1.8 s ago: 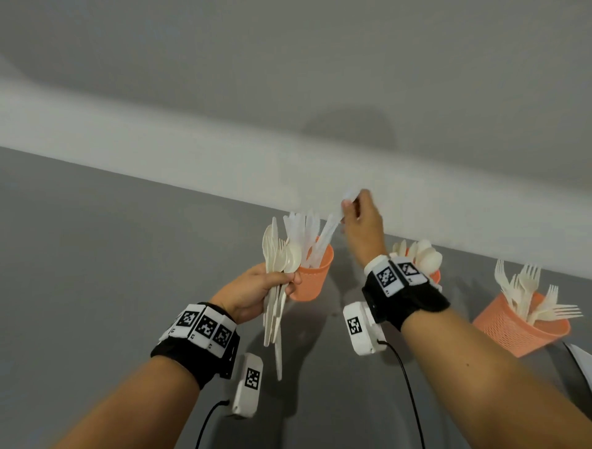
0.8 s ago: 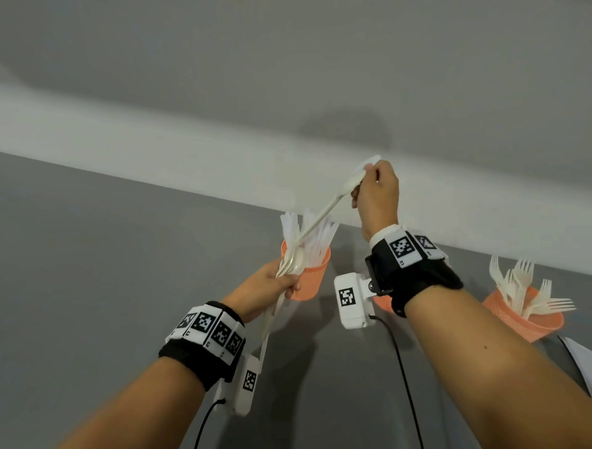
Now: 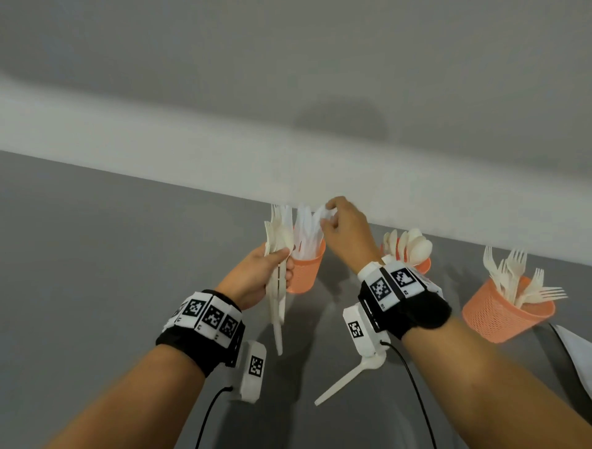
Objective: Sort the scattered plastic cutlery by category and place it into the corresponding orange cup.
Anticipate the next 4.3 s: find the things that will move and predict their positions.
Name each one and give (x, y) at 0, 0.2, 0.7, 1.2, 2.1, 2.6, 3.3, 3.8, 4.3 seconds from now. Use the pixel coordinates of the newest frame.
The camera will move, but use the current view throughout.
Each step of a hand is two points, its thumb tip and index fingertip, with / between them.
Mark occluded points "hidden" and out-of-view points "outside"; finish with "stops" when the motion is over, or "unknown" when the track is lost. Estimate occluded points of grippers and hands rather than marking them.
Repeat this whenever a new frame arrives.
small bunch of white plastic cutlery: (277, 268) (281, 275) (308, 294) (303, 307) (259, 250) (253, 254) (280, 260) (367, 273) (429, 290)
white plastic spoon: (352, 377) (352, 377) (337, 376) (345, 312) hidden hidden hidden hidden hidden
translucent plastic knife: hidden hidden hidden hidden (304, 295) (322, 213) hidden hidden hidden
few white plastic forks: hidden hidden hidden hidden hidden hidden hidden (379, 276) (443, 305)
left hand: (289, 250)/(294, 254) (296, 249)/(303, 246) (322, 261)/(324, 270) (315, 267)/(323, 280) (256, 222)/(264, 231) (265, 229)/(272, 228) (298, 246)/(301, 238) (378, 284)/(398, 254) (434, 298)/(433, 259)
right hand: (325, 217)/(325, 208) (333, 317)/(347, 328) (339, 357)/(349, 346) (342, 314)/(337, 315) (311, 310)/(311, 306) (318, 209)/(321, 220) (285, 236)/(291, 234) (372, 247)/(360, 245) (425, 285)/(415, 271)

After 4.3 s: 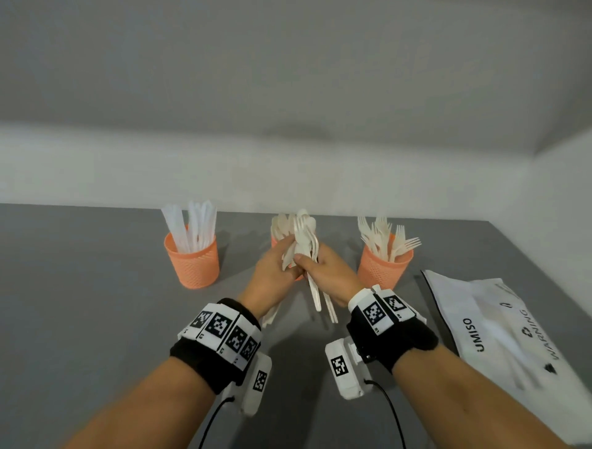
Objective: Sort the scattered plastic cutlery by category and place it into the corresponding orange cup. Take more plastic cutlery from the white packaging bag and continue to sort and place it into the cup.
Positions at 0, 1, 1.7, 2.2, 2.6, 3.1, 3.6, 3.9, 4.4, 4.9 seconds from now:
small bunch of white plastic cutlery: (302, 257) (314, 257) (319, 267) hidden hidden hidden hidden hidden hidden hidden
white zip packaging bag: (504, 343) (504, 343) (504, 343) (504, 343) (504, 343) (425, 351) (325, 361) (252, 369) (242, 354) (271, 337)
few white plastic forks: (314, 268) (384, 226) hidden hidden hidden hidden hidden hidden hidden hidden
left hand: (304, 263)/(302, 231) (322, 258)/(325, 243) (331, 276)/(305, 228) unknown
right hand: (296, 253)/(290, 244) (390, 218)/(384, 223) (311, 249)/(309, 229) unknown

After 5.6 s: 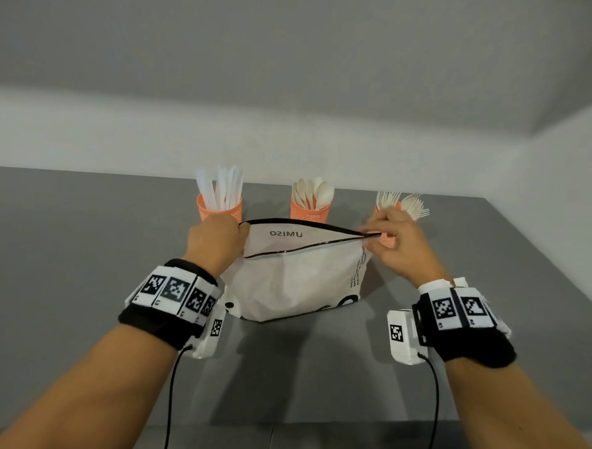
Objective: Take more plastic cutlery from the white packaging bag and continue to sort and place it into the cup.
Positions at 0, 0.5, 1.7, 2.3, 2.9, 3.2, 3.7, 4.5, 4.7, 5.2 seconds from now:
white zip packaging bag: (294, 273) (294, 301) (303, 297) (310, 294) (300, 286) (302, 281) (302, 303) (264, 278) (258, 272) (258, 272)
large bunch of white plastic cutlery: hidden (289, 300) (293, 303) (299, 294) (290, 282) (302, 274) (351, 250) (351, 244) (326, 239) (309, 237)
translucent plastic knife: hidden hidden hidden hidden hidden hidden (366, 233) (361, 234) (340, 220) (312, 226)
left hand: (244, 221)/(233, 246) (253, 329)/(245, 282) (262, 319)/(274, 264) (257, 303)/(285, 263) (237, 265)/(261, 257) (234, 266)/(260, 254) (311, 337)/(302, 313) (305, 320)/(284, 265) (345, 267)/(328, 232) (327, 249)/(333, 245)
right hand: (364, 237)/(356, 229) (316, 319)/(308, 272) (314, 324)/(300, 292) (310, 302)/(303, 280) (296, 294)/(289, 269) (302, 287)/(296, 265) (323, 255)/(328, 264) (330, 232)/(332, 231) (307, 226)/(302, 224) (289, 217)/(281, 235)

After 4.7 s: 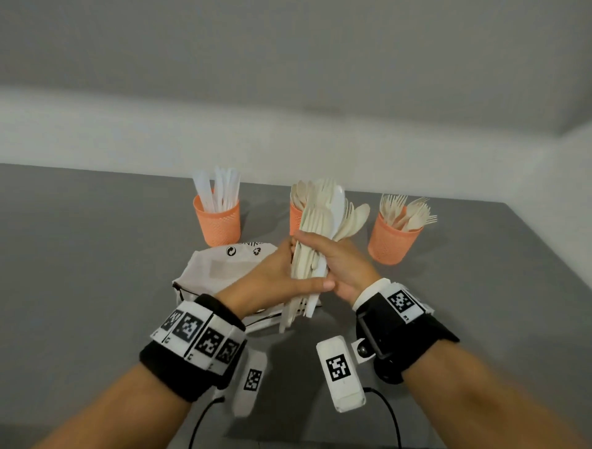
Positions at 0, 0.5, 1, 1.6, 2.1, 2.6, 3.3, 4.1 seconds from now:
large bunch of white plastic cutlery: (313, 248) (294, 246) (278, 235) (224, 216) (174, 199) (179, 196) (168, 192) (185, 185)
translucent plastic knife: (331, 227) (301, 232) (278, 215) (251, 183) (226, 181) hidden hidden hidden
translucent plastic knife: hidden hidden hidden hidden hidden hidden (192, 163) (218, 159)
left hand: (333, 279)/(319, 239) (316, 258)/(323, 253) (292, 221)/(304, 220) (249, 207)/(245, 201) (195, 198)/(203, 196) (205, 195)/(206, 192) (187, 185)/(201, 192) (203, 181)/(207, 175)
right hand: (295, 233)/(291, 230) (273, 223)/(271, 240) (285, 236)/(283, 219) (260, 193)/(262, 205) (221, 182)/(226, 192) (181, 158)/(193, 175) (189, 167)/(187, 146) (221, 152)/(220, 158)

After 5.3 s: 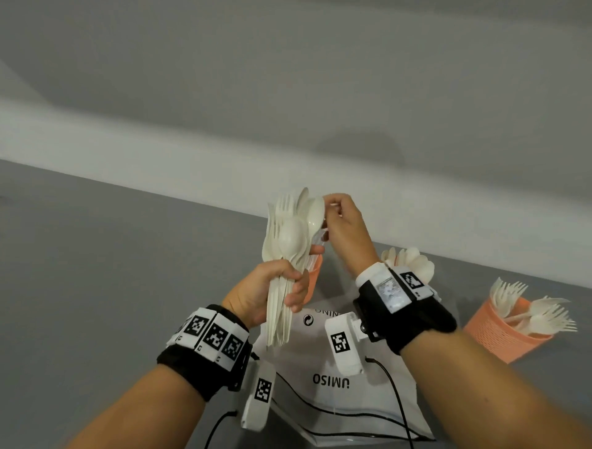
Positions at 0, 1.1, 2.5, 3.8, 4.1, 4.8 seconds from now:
large bunch of white plastic cutlery: (288, 259) (303, 258) (288, 260) (355, 275) (390, 282) (364, 268)
translucent plastic knife: hidden (319, 231) (303, 231) hidden hidden hidden
few white plastic forks: hidden hidden hidden hidden (411, 245) (435, 309)
left hand: (301, 277)/(329, 253) (322, 280)/(315, 259) (299, 279)/(287, 262) (360, 279)/(380, 253) (404, 265)/(407, 249) (392, 255)/(396, 260)
right hand: (324, 202)/(317, 200) (324, 203)/(324, 209) (307, 205)/(309, 207) (356, 256)/(364, 262) (408, 256)/(403, 263) (409, 323)/(405, 298)

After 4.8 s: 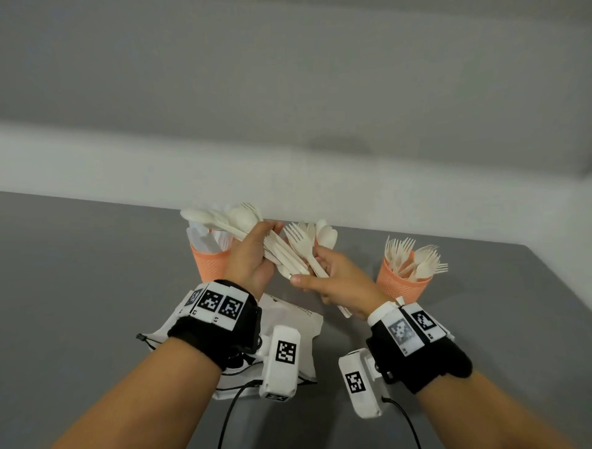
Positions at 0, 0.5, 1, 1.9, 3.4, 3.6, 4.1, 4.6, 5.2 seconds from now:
large bunch of white plastic cutlery: (252, 237) (243, 250) (275, 254) (357, 280) (357, 276) (353, 279) (339, 272) (333, 266) (334, 265)
few white plastic forks: (314, 264) (362, 267) (454, 197) (415, 241) hidden hidden hidden hidden hidden
white plastic fork: hidden hidden hidden hidden (384, 235) (425, 221) hidden hidden hidden
white plastic fork: hidden hidden hidden hidden (370, 270) (366, 273) (367, 270) (370, 271) (383, 287)
left hand: (278, 223)/(278, 225) (260, 237)/(259, 238) (291, 244)/(293, 239) (391, 283)/(389, 274) (383, 269)/(387, 266) (375, 267)/(381, 268) (350, 247)/(370, 250) (350, 248)/(362, 245) (349, 249)/(364, 247)
right hand: (288, 278)/(293, 259) (338, 263)/(336, 258) (443, 200)/(421, 212) (409, 236)/(409, 222) (396, 202)/(388, 223) (457, 181)/(439, 193) (348, 267)/(351, 268) (349, 254)/(348, 253) (344, 260)/(346, 266)

